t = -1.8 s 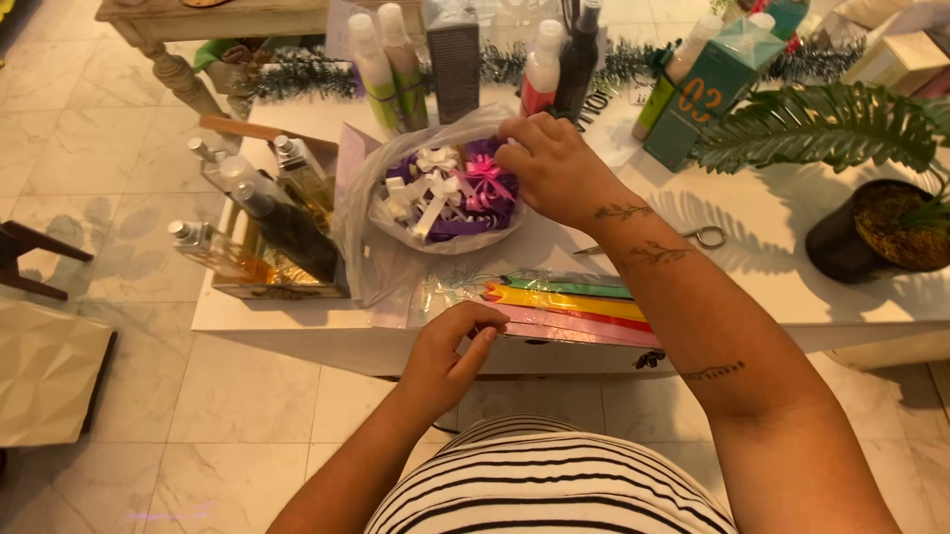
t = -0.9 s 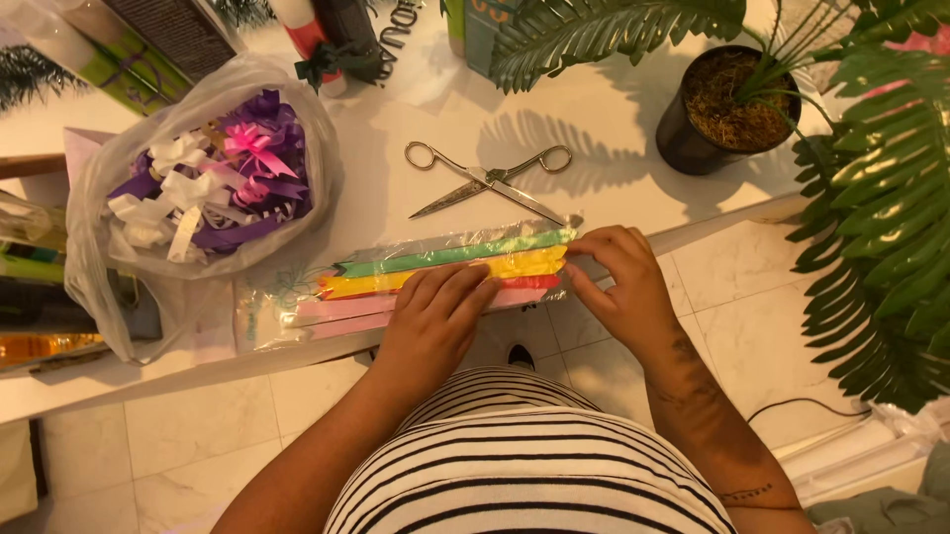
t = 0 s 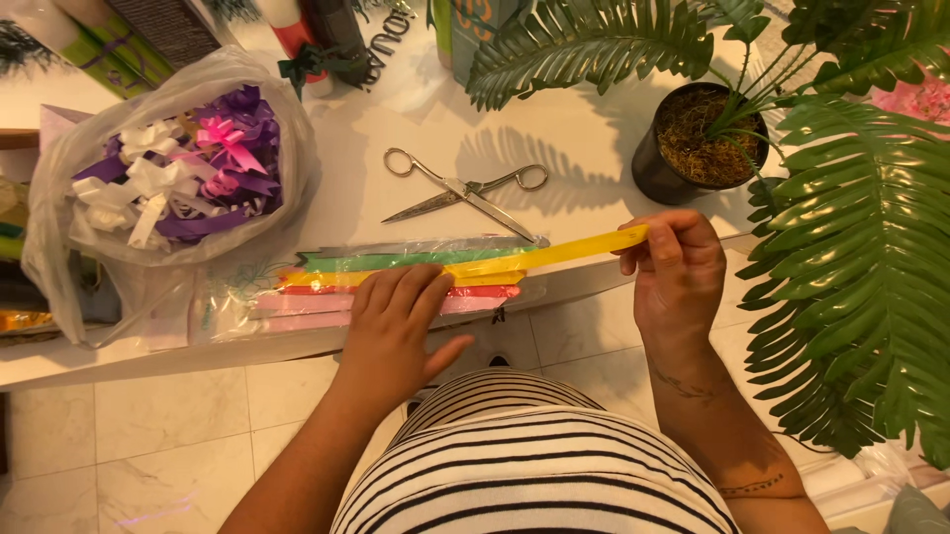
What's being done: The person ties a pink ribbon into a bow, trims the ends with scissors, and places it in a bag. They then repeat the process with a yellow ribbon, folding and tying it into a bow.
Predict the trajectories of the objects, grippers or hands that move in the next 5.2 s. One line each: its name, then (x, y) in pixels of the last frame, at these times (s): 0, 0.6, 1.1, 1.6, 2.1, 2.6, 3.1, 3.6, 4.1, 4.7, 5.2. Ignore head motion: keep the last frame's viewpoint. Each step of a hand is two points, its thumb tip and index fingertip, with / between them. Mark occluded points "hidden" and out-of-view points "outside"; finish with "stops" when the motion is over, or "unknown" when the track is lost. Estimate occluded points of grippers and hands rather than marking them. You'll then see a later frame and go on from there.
yellow pull-bow ribbon: (522, 258) (487, 233) (441, 341) (316, 378) (275, 394) (303, 393) (351, 363) (331, 373) (296, 428) (312, 404) (323, 408)
left hand: (470, 333)/(449, 280) (505, 240)/(506, 217) (419, 324)/(401, 289) (294, 369)/(275, 345) (265, 392)/(269, 382) (321, 415)/(339, 390) (273, 433)/(302, 422) (242, 369)/(236, 372) (313, 409)/(300, 402) (297, 396)/(285, 399) (311, 410)/(306, 410)
right hand: (664, 224)/(650, 230) (475, 207)/(492, 216) (404, 297)/(418, 300) (309, 349)/(306, 346) (259, 407)/(271, 385) (297, 386)/(306, 384) (446, 282)/(458, 288) (436, 349)/(451, 333) (282, 433)/(285, 411) (319, 397)/(319, 350) (329, 380)/(346, 342)

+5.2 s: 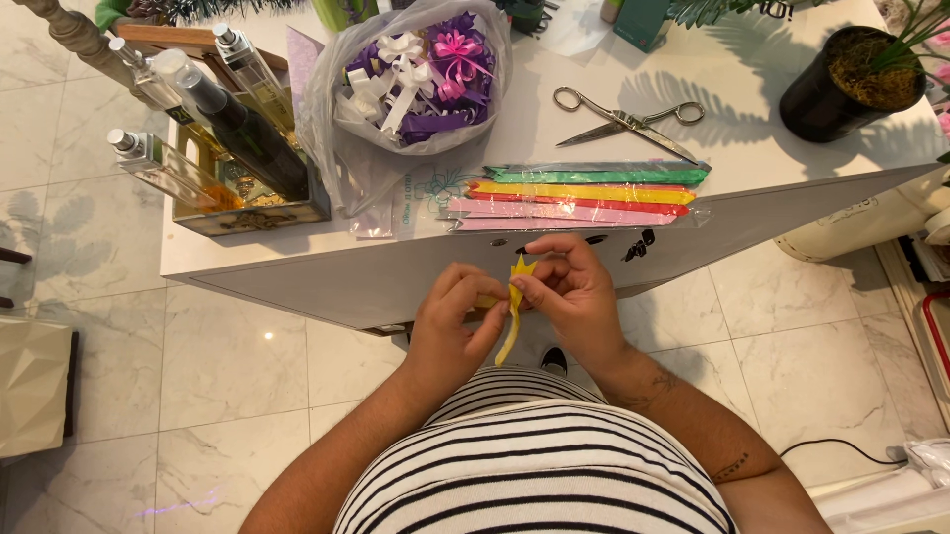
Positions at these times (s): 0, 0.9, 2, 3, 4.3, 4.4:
yellow pull-bow ribbon: (514, 301) (502, 295) (509, 292) (574, 294) (612, 287) (612, 287)
left hand: (505, 301)/(506, 297) (496, 283)/(489, 290) (506, 287)/(501, 281) (560, 283)/(555, 283) (597, 278)/(590, 289) (597, 278)/(591, 288)
right hand: (517, 279)/(530, 248) (517, 290)/(508, 271) (511, 279)/(517, 278) (604, 111)/(602, 109) (609, 229)/(609, 235) (609, 229)/(609, 236)

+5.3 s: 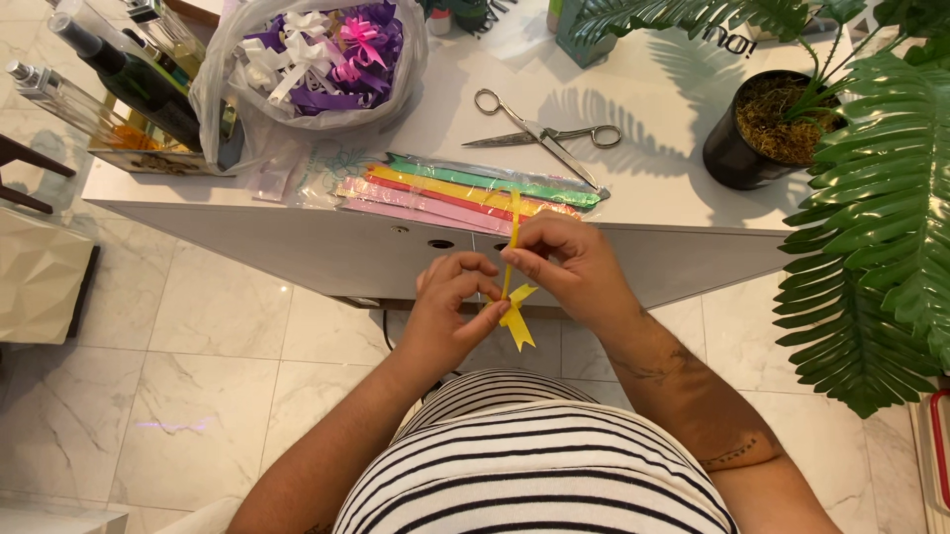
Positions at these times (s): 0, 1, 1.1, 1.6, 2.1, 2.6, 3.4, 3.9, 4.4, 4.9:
yellow pull-bow ribbon: (511, 309) (519, 331) (518, 329) (502, 295) (505, 297) (507, 285) (512, 311) (515, 372) (499, 357) (471, 315)
left hand: (509, 306)/(497, 303) (520, 341)/(518, 337) (518, 339)/(513, 335) (492, 299)/(489, 294) (495, 295)/(507, 283) (503, 305)/(505, 299) (502, 298)/(508, 298) (502, 355)/(500, 349) (497, 341)/(501, 343) (466, 310)/(469, 307)
right hand: (509, 252)/(512, 258) (505, 272)/(495, 274) (508, 265)/(499, 268) (511, 294)/(511, 287) (506, 296)/(499, 290) (513, 290)/(505, 291) (514, 288)/(514, 285) (491, 285)/(492, 282) (482, 270)/(484, 267) (520, 256)/(514, 256)

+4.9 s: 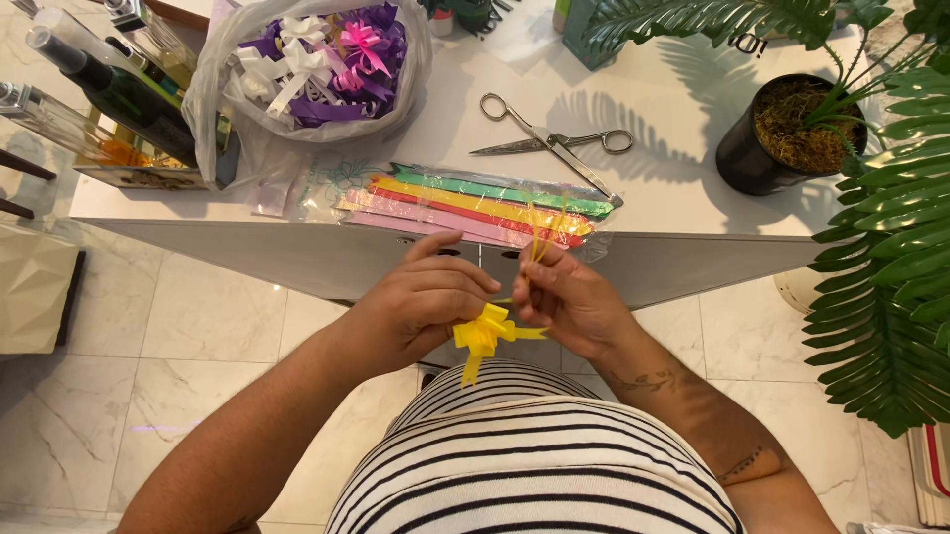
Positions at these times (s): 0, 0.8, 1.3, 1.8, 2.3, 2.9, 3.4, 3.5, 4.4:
yellow pull-bow ribbon: (484, 329) (494, 292) (507, 271) (513, 281) (452, 241) (516, 296) (508, 295) (514, 295) (503, 281)
left hand: (483, 328)/(485, 325) (485, 289)/(474, 287) (495, 273)/(503, 284) (503, 293)/(500, 288) (439, 242)/(456, 247) (498, 293)/(495, 291) (493, 298)/(499, 287) (497, 299)/(504, 290) (490, 281)/(496, 277)
right hand: (530, 265)/(524, 264) (502, 262)/(502, 253) (513, 286)/(505, 286) (519, 293)/(515, 290) (501, 307)/(505, 303) (502, 283)/(497, 277) (497, 257)/(488, 249) (496, 258)/(489, 251) (498, 301)/(501, 280)

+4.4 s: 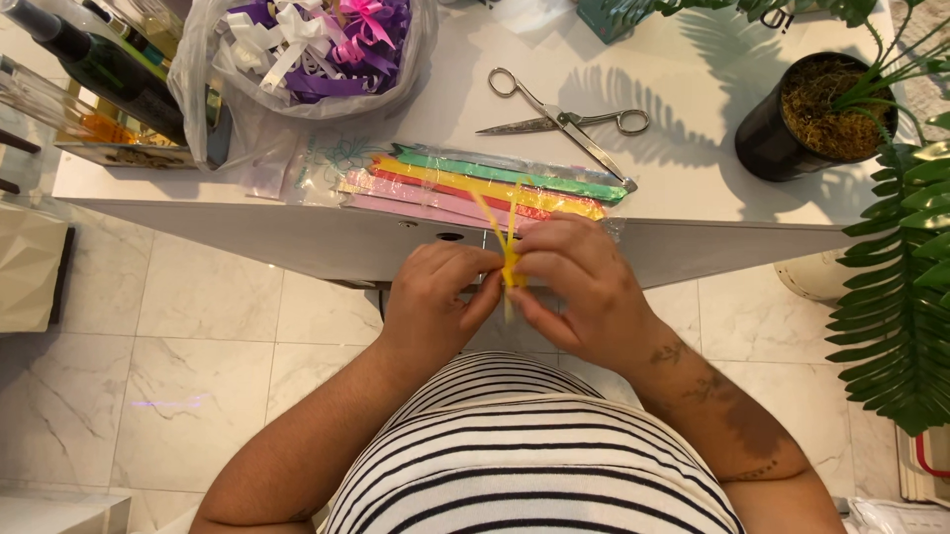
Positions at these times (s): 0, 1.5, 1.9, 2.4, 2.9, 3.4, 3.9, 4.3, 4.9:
yellow pull-bow ribbon: (512, 270) (519, 271) (515, 261) (528, 257) (527, 254) (512, 253) (510, 239) (497, 239) (505, 290)
left hand: (498, 270)/(505, 266) (507, 274)/(497, 267) (511, 260)/(492, 227) (517, 252)/(515, 228) (517, 255)/(522, 253) (509, 267)/(514, 264) (507, 252)/(504, 241) (493, 257)/(495, 246) (505, 293)/(512, 275)
right hand: (507, 291)/(512, 270) (525, 262)/(524, 262) (524, 250)/(521, 251) (527, 240)/(530, 237) (521, 258)/(520, 240) (511, 262)/(510, 243) (518, 253)/(519, 244) (548, 281)/(549, 277) (575, 315)/(578, 314)

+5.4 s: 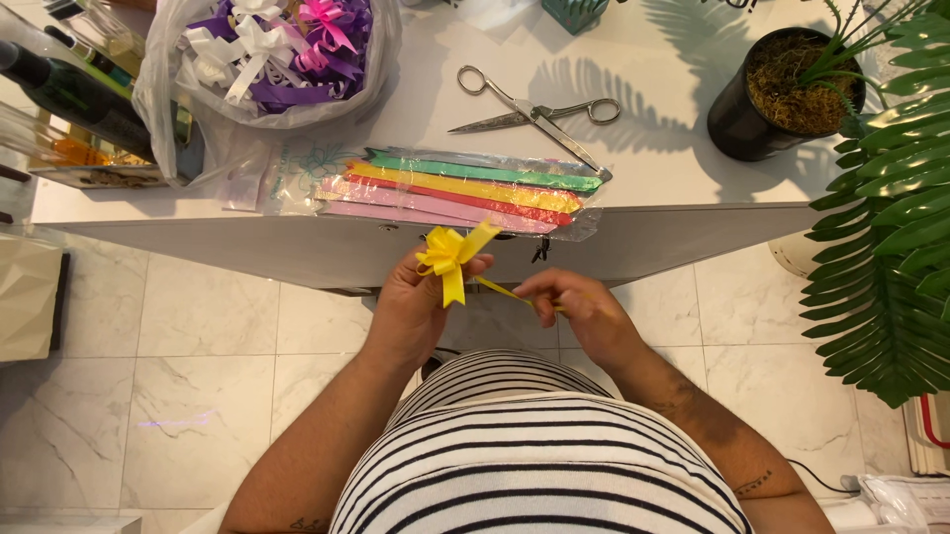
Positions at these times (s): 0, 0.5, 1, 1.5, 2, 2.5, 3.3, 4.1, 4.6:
yellow pull-bow ribbon: (447, 254) (450, 249) (447, 239) (488, 257) (487, 283) (465, 235) (484, 286) (483, 246) (504, 263)
left hand: (439, 268)/(458, 251) (456, 263)/(463, 239) (450, 250)/(449, 251) (471, 262)/(463, 271) (474, 276)/(471, 271) (447, 247)/(450, 243) (466, 294)/(465, 293) (470, 255)/(466, 260) (489, 267)/(485, 264)
right hand: (569, 294)/(523, 293) (504, 305)/(503, 261) (491, 296)/(483, 291) (513, 285)/(511, 288) (484, 263)/(471, 264) (486, 324)/(488, 328) (502, 255)/(497, 246) (507, 275)/(504, 278) (549, 231)/(543, 227)

